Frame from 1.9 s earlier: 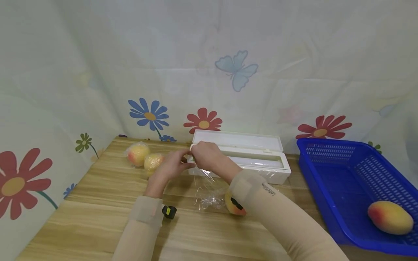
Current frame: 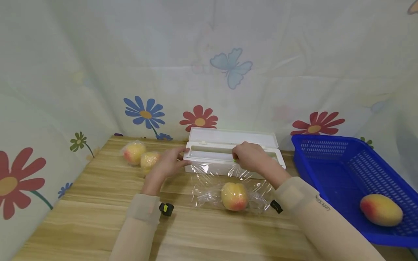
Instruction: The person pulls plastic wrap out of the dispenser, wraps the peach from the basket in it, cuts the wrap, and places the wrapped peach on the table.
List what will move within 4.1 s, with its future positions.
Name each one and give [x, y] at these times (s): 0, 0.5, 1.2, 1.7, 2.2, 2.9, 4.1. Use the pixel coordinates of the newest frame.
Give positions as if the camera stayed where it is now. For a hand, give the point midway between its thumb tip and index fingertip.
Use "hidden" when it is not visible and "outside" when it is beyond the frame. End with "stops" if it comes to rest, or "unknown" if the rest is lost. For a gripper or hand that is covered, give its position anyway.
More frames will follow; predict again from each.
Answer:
left hand: [194, 156] [194, 156] [194, 156] [195, 156] [194, 155] [193, 151] [231, 194]
right hand: [241, 160] [254, 160] [271, 160] [281, 159] [261, 169] [235, 194] [235, 187]

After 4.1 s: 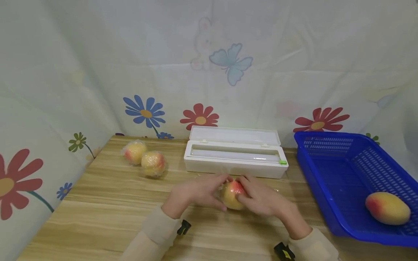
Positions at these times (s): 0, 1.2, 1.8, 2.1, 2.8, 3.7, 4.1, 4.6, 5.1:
round yellow-red peach: [234, 195] [225, 172] [231, 168] [237, 167] [242, 169] [260, 162] [258, 162] [252, 164] [246, 170]
clear plastic wrap sheet: [234, 193] [226, 171] [231, 168] [237, 166] [242, 167] [252, 158] [253, 158] [250, 161] [246, 168]
left hand: [233, 193] [229, 174] [233, 169] [238, 168] [240, 170] [244, 167] [244, 160] [245, 161] [247, 169]
right hand: [237, 187] [235, 173] [240, 162] [245, 161] [244, 161] [261, 157] [260, 158] [255, 159] [248, 164]

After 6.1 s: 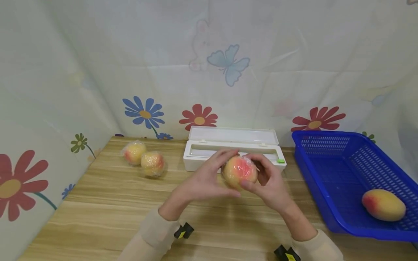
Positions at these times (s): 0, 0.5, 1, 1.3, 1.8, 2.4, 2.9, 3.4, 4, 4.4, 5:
round yellow-red peach: [239, 173] [226, 173] [182, 175] [173, 173] [172, 167] stops
clear plastic wrap sheet: [240, 171] [226, 171] [182, 174] [174, 172] stops
left hand: [243, 171] [232, 173] [191, 174] [183, 171] [181, 165] [185, 163] [193, 153] [201, 151] [205, 152] [204, 148] [205, 144]
right hand: [244, 168] [236, 168] [238, 167] [237, 168] [237, 169] [250, 171] [277, 165] [276, 158] [264, 157] [261, 156] [256, 157]

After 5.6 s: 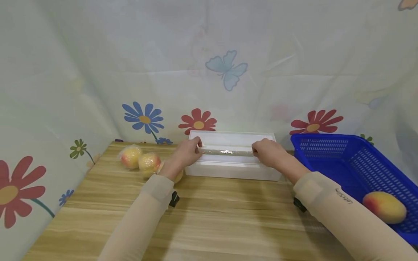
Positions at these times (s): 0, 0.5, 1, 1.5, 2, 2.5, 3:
clear plastic wrap sheet: [227, 152] [229, 151] [230, 150] [231, 146] [232, 144] [233, 140] hidden
left hand: [205, 150] [202, 151] [203, 147] [203, 142] [201, 136] [201, 129] unknown
right hand: [258, 154] [265, 153] [265, 151] [266, 145] [268, 138] [273, 131] unknown

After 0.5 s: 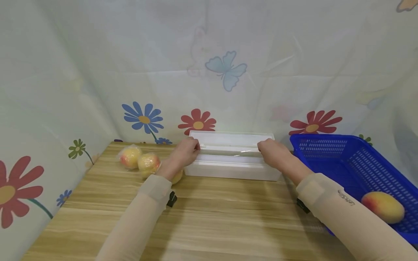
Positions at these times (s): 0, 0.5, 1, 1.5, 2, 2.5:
clear plastic wrap sheet: [229, 152] [230, 150] [231, 146] [232, 144] [233, 140] hidden
left hand: [202, 151] [203, 148] [202, 142] [201, 136] [201, 129] unknown
right hand: [264, 153] [265, 151] [265, 145] [268, 138] [272, 131] unknown

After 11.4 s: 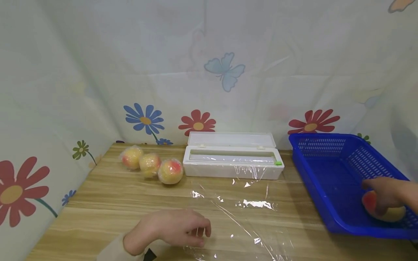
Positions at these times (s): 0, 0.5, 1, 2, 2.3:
oval yellow-red fruit: hidden hidden [365, 184] [259, 203] [245, 218]
left hand: [208, 237] [208, 238] [210, 237] [212, 224] [212, 225]

